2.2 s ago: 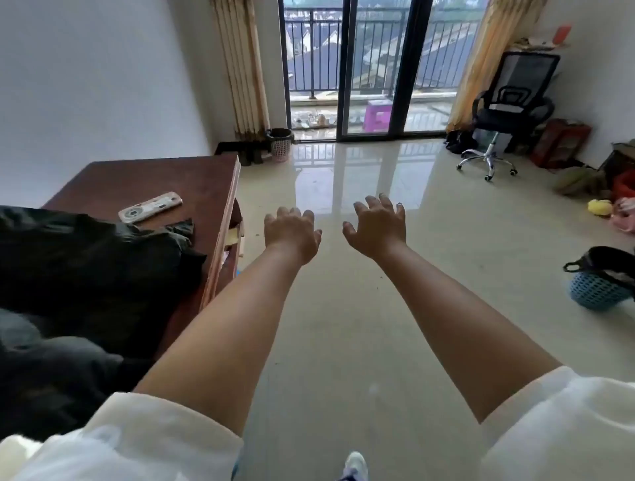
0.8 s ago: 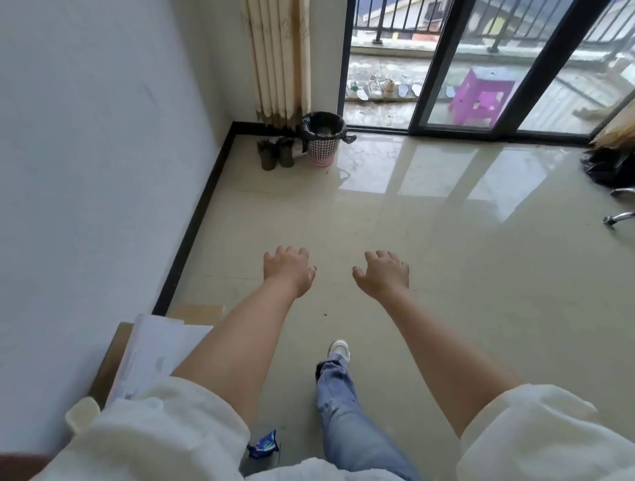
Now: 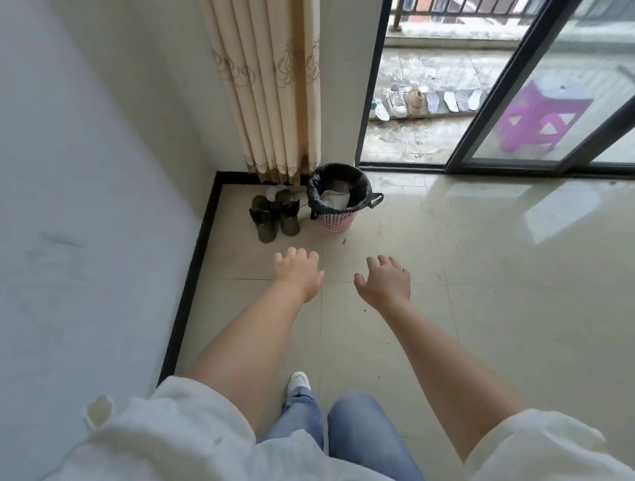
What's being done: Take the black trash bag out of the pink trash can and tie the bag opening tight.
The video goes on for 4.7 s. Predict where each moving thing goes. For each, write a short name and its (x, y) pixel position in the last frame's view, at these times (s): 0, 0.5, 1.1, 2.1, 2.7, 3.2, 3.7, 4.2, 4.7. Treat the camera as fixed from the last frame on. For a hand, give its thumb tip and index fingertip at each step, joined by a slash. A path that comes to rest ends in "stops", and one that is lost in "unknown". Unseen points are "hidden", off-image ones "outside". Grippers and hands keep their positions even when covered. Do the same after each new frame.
black trash bag with white paper waste: (338, 190) (338, 190) (338, 190) (335, 191) (336, 191) (338, 192) (337, 193) (338, 190) (343, 165)
left hand: (320, 268)/(308, 259) (328, 175)/(319, 172) (324, 208)/(320, 203) (328, 211)/(327, 206) (321, 201)/(320, 198) (307, 179)/(309, 180) (314, 189)/(312, 183) (301, 154)/(306, 154) (348, 110)/(355, 105)
right hand: (361, 275)/(370, 268) (351, 181)/(358, 181) (335, 217)/(338, 210) (340, 214)/(344, 207) (345, 205)/(350, 200) (375, 199)/(371, 201) (368, 196)/(372, 201) (385, 176)/(384, 177) (381, 112)/(379, 108)

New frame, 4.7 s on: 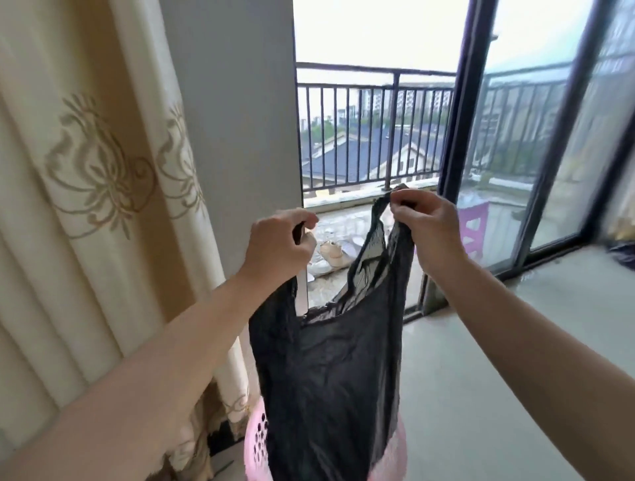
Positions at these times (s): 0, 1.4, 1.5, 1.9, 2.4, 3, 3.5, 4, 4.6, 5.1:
black trash bag with white paper waste: (332, 372) outside outside outside outside outside outside outside outside outside
left hand: (304, 231)/(318, 216) outside/(451, 457) outside outside outside outside (440, 480)/outside outside outside outside
right hand: (389, 209)/(387, 196) outside outside outside outside outside outside outside outside outside

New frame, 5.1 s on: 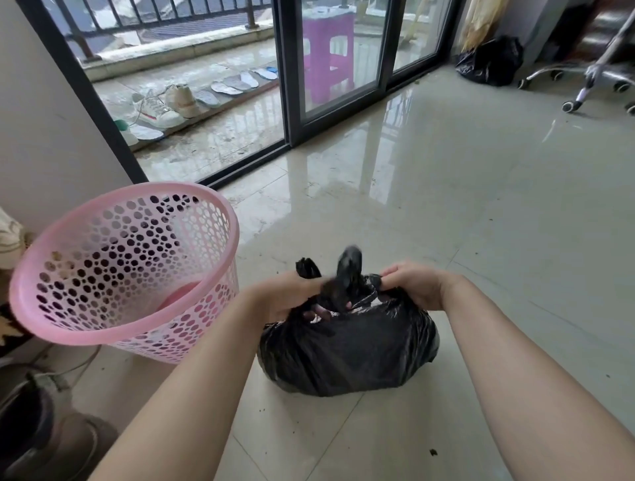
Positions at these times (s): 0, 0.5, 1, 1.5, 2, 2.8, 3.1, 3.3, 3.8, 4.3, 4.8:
black trash bag with white paper waste: (347, 342) (348, 332) (349, 345) (350, 327) (349, 344) (335, 373) (344, 374) (355, 346) (343, 407) (346, 406) (401, 381)
left hand: (339, 286)/(343, 303) (317, 260)/(321, 255) (312, 261)/(310, 251) (273, 214)/(306, 212) (282, 287)/(260, 316) (278, 308)/(271, 330) (313, 282)/(315, 280) (337, 260)/(342, 265) (363, 328)/(340, 324) (343, 316)/(337, 333) (351, 292)/(358, 313)
right hand: (363, 294)/(372, 299) (361, 272)/(344, 267) (379, 227)/(365, 248) (415, 189)/(419, 212) (426, 279)/(451, 305) (388, 384)/(403, 386) (404, 376)/(409, 386) (418, 335)/(416, 340) (397, 304)/(393, 302) (400, 306)/(386, 290) (392, 291)/(382, 304)

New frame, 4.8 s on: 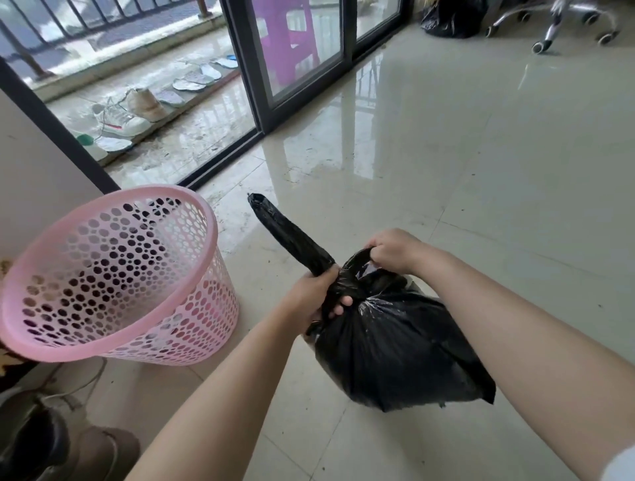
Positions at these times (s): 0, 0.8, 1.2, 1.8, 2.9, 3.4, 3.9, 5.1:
black trash bag with white paper waste: (397, 342) (335, 294) (345, 290) (381, 355) (358, 354) (356, 368) (345, 345) (319, 333)
left hand: (337, 266)/(347, 284) (323, 261)/(309, 263) (328, 294)/(303, 287) (326, 294)/(330, 289) (326, 294)/(326, 290) (336, 305)/(324, 301) (256, 258)/(273, 277) (294, 340)/(300, 329)
right hand: (378, 258)/(370, 272) (363, 276)/(375, 291) (356, 241)/(355, 245) (368, 298)/(351, 299) (357, 315)/(339, 309) (353, 294)/(333, 288) (347, 276)/(356, 292) (326, 302)/(307, 279)

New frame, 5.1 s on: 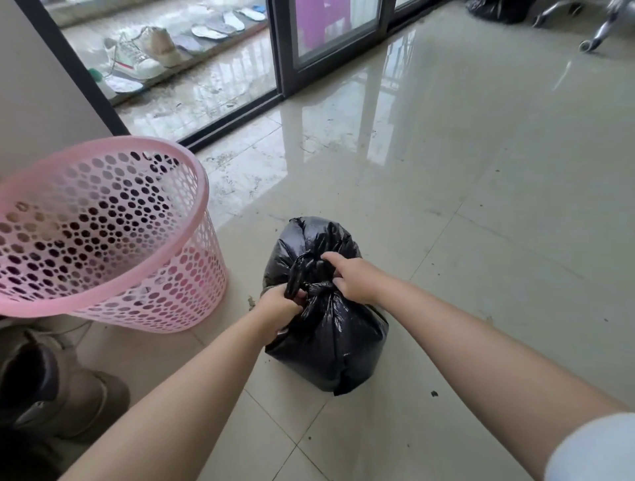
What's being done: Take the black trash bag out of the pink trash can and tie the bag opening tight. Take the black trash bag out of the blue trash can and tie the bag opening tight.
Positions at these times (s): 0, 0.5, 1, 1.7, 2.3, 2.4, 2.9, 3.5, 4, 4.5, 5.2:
black trash bag with white paper waste: (323, 307) (340, 310) (339, 317) outside hidden hidden outside outside outside outside outside
left hand: (297, 310)/(306, 301) (265, 298)/(268, 303) (329, 198)/(332, 200) unknown
right hand: (335, 277)/(317, 251) (363, 289)/(379, 292) (395, 265)/(383, 260) unknown

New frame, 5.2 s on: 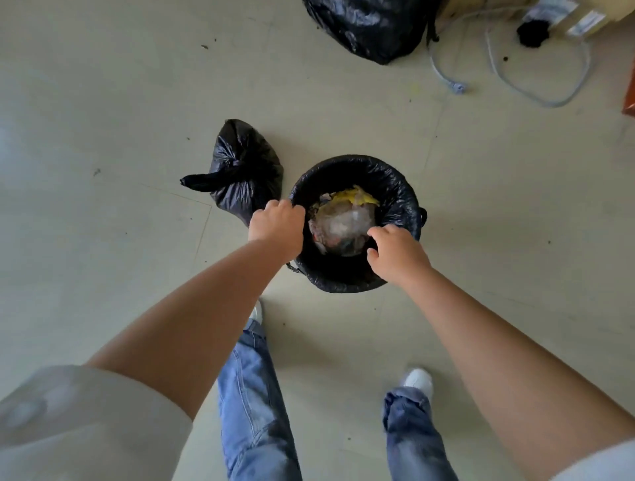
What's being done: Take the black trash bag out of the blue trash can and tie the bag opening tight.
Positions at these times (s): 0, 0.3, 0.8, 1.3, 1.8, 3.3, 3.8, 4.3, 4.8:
left hand: (290, 225)/(292, 212) (338, 292)/(335, 276) (342, 296)/(336, 288) (340, 274)/(335, 269) (336, 280)/(335, 273) (294, 274)/(296, 265) (297, 248)/(292, 225) (298, 233)/(309, 247) (294, 182)/(284, 150)
right hand: (370, 246)/(370, 231) (397, 293)/(392, 279) (374, 294)/(372, 283) (371, 266)/(369, 265) (388, 283)/(392, 274) (420, 251)/(419, 244) (449, 215)/(438, 200) (441, 196)/(441, 202) (443, 114)/(426, 103)

